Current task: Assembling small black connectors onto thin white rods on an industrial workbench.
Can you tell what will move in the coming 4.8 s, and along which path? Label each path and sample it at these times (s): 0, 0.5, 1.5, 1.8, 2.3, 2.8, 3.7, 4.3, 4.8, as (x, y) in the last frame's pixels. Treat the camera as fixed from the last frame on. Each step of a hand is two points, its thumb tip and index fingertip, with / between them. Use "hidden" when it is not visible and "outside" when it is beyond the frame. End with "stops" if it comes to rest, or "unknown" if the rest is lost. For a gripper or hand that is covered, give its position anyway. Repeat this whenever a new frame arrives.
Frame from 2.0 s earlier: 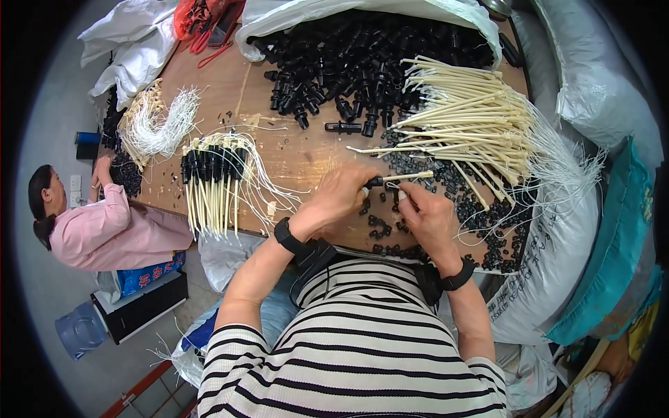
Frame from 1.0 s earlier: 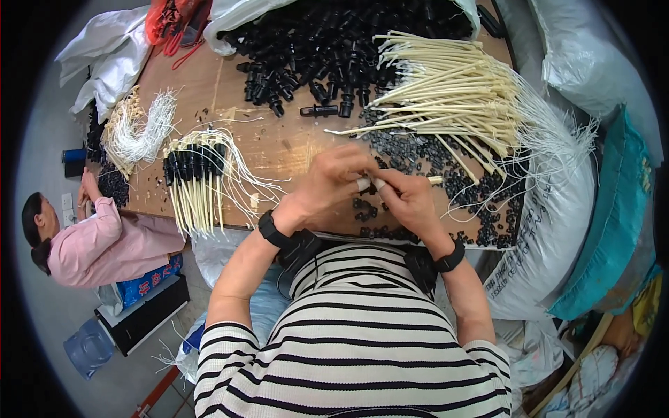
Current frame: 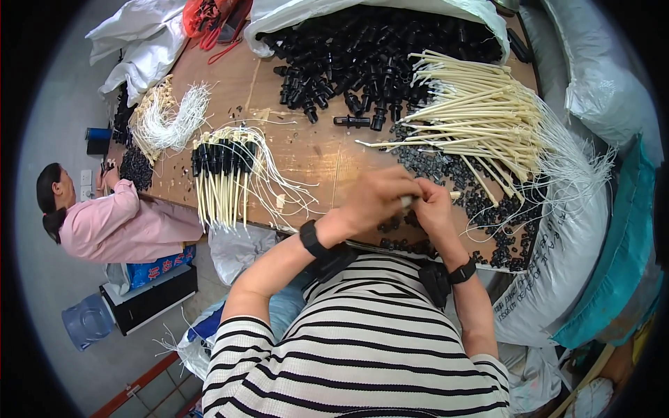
cream rod with black connector and white wire: (410, 199) (406, 187) (389, 196) (387, 193) (224, 157) hidden hidden hidden hidden
black plastic connector: (351, 121) (351, 121) (351, 121) (351, 121) (351, 121) (351, 121) (366, 161) (374, 171) (364, 178)
cream rod with white wire: hidden hidden hidden hidden hidden hidden (422, 139) (440, 195) (408, 188)
left hand: (398, 195)/(412, 184) (397, 188)/(404, 176) (384, 203)/(397, 190) (380, 200)/(390, 182) (222, 154)/(215, 143) (316, 139)/(326, 116) (362, 171)/(377, 157) (363, 175)/(381, 160) (365, 181)/(380, 173)
right hand: (409, 194)/(403, 190) (408, 191)/(408, 182) (419, 212)/(400, 193) (395, 197)/(394, 180) (374, 173)/(369, 163) (435, 172)/(437, 163) (454, 141)/(449, 134) (405, 183)/(403, 171) (435, 188)/(440, 176)

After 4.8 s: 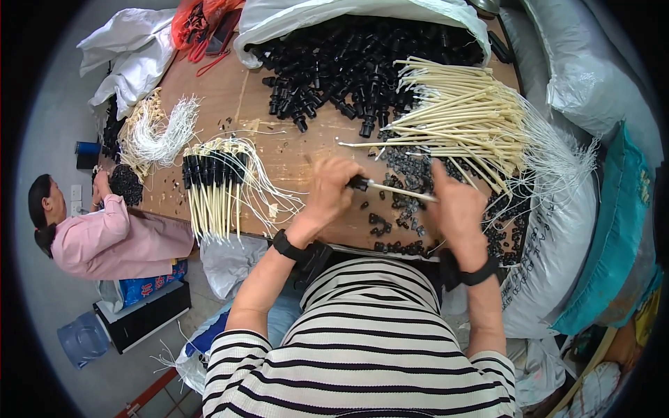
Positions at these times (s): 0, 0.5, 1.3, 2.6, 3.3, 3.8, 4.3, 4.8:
black plastic connector: (356, 183) (351, 167) (374, 190) (395, 185) (378, 194) (381, 179) (373, 187) (382, 206)
cream rod with white wire: (399, 191) (364, 148) (362, 190) (393, 184) (383, 191) (382, 176) (369, 189) (379, 205)
left hand: (356, 186)/(371, 177) (354, 178)/(361, 168) (363, 197)/(383, 176) (388, 187)/(397, 177) (377, 200)/(390, 181) (388, 190)/(398, 171) (366, 193)/(380, 179) (374, 207)/(393, 187)
right hand: (425, 190)/(430, 178) (410, 199)/(417, 194) (392, 196)/(388, 187) (408, 185)/(408, 179) (438, 187)/(433, 180) (406, 192)/(400, 186) (408, 196)/(405, 189) (393, 205)/(388, 194)

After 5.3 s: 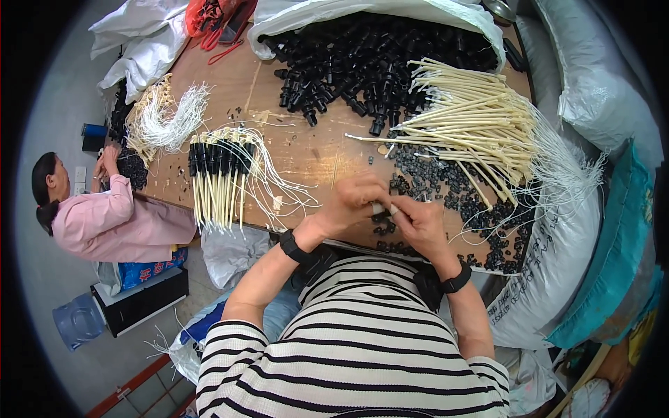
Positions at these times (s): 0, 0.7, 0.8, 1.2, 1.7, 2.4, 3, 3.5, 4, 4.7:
black plastic connector: (385, 208) (409, 198) (408, 199) (398, 194) (400, 199) (276, 152) hidden hidden hidden hidden
cream rod with white wire: (385, 207) (386, 194) (386, 195) (391, 191) (386, 199) (258, 168) hidden hidden hidden hidden
black plastic connector: (309, 115) (309, 115) (309, 115) (309, 115) (309, 115) (310, 114) (310, 114) (373, 180) (359, 168) (359, 176)
cream rod with white wire: hidden hidden hidden hidden (409, 140) (409, 140) (409, 140) (412, 129) (415, 186) (399, 191)
left hand: (378, 200)/(387, 197) (406, 201)/(423, 193) (400, 199)/(417, 189) (388, 192)/(393, 185) (393, 206)/(406, 190) (274, 153)/(272, 146) (316, 120)/(310, 108) (369, 183)/(380, 167) (354, 176)/(366, 161) (354, 170)/(371, 164)
right hand: (394, 205)/(392, 201) (407, 191)/(405, 185) (409, 193)/(406, 187) (406, 199)/(407, 190) (423, 200)/(419, 188) (410, 168)/(408, 158) (416, 167)/(418, 162) (429, 141)/(429, 140) (430, 199)/(418, 182) (422, 203)/(423, 177)

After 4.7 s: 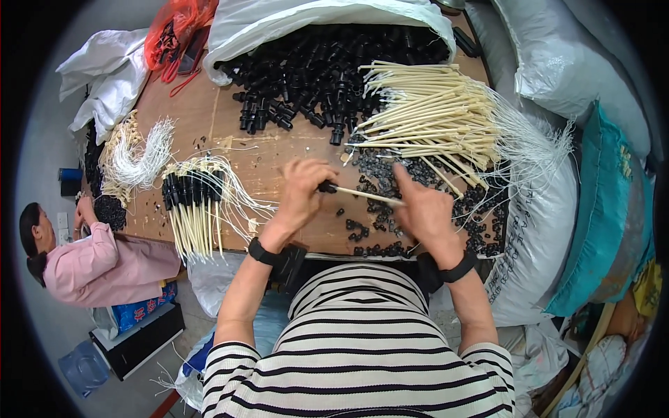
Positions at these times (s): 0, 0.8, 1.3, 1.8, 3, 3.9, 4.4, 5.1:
black plastic connector: (325, 187) (339, 181) (352, 189) (357, 199) (361, 211) (361, 193) (366, 204) (338, 199)
cream rod with white wire: (368, 195) (343, 177) (335, 194) (347, 202) (350, 212) (351, 192) (344, 206) (309, 205)
left hand: (321, 182)/(336, 173) (348, 189)/(354, 183) (335, 198)/(350, 183) (348, 207)/(366, 186) (306, 175)/(306, 165) (358, 197)/(361, 186) (358, 211)/(370, 191) (337, 203)/(348, 186)
right hand: (393, 203)/(389, 177) (359, 216)/(362, 197) (376, 198)/(373, 188) (369, 207)/(364, 195) (376, 203)/(373, 204) (373, 198)/(370, 188) (386, 198)/(378, 188) (358, 198)/(358, 188)

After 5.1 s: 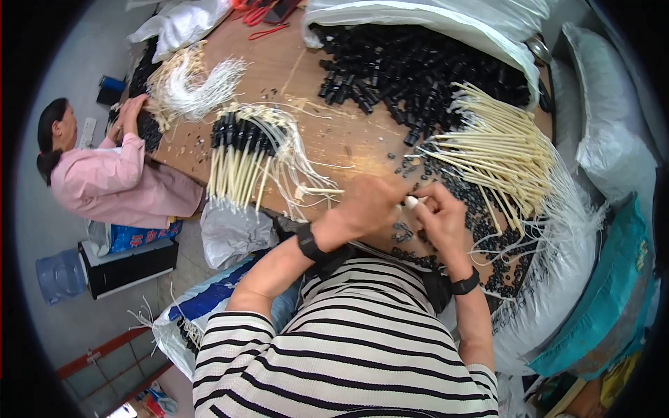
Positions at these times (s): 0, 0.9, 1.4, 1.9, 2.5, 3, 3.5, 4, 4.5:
black plastic connector: hidden hidden (390, 120) (379, 151) (386, 174) (373, 165) (401, 176) (403, 191) (404, 203)
cream rod with white wire: hidden hidden hidden (473, 178) (431, 207) (379, 164) (404, 175) (392, 189) (402, 201)
left hand: (393, 201)/(409, 189) (341, 145)/(361, 126) (382, 131)/(397, 124) (384, 157)/(393, 146) (377, 173)/(401, 171) (376, 172)/(376, 166) (406, 184)/(413, 178) (387, 193)/(406, 183) (393, 196)/(407, 190)
right hand: (413, 203)/(416, 194) (426, 192)/(427, 187) (498, 205)/(502, 194) (495, 194)/(497, 189) (452, 226)/(454, 217) (471, 206)/(458, 212) (414, 209)/(417, 198) (423, 202)/(424, 195) (415, 210)/(415, 193)

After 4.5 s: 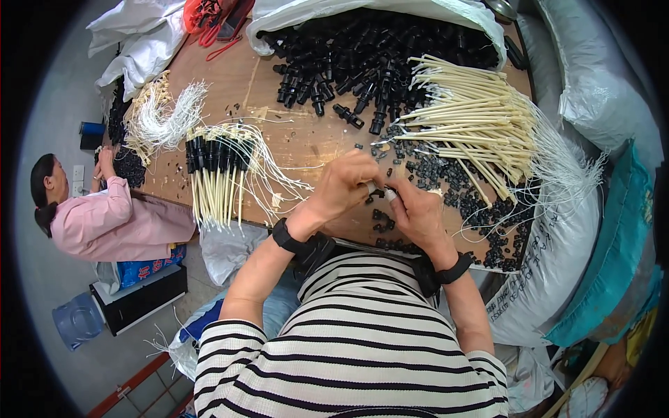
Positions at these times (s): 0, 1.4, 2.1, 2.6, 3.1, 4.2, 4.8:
black plastic connector: (378, 191) (394, 186) (381, 189) (260, 156) stops
cream rod with white wire: (376, 189) (391, 186) (360, 192) (255, 180) stops
black plastic connector: (348, 116) (348, 116) (348, 116) (348, 116) (355, 142) (404, 196) (367, 172)
cream rod with white wire: hidden hidden hidden hidden (445, 147) (384, 192) (362, 174)
left hand: (366, 185)/(379, 177) (386, 181)/(394, 166) (371, 195)/(376, 183) (333, 141)/(332, 117) (348, 146)/(357, 130) (394, 197)/(405, 194) (362, 182)/(373, 166)
right hand: (392, 196)/(388, 179) (400, 187)/(400, 180) (387, 191)/(392, 172) (435, 175)/(437, 168) (477, 171)/(480, 165) (416, 186)/(423, 182) (397, 191)/(395, 181)

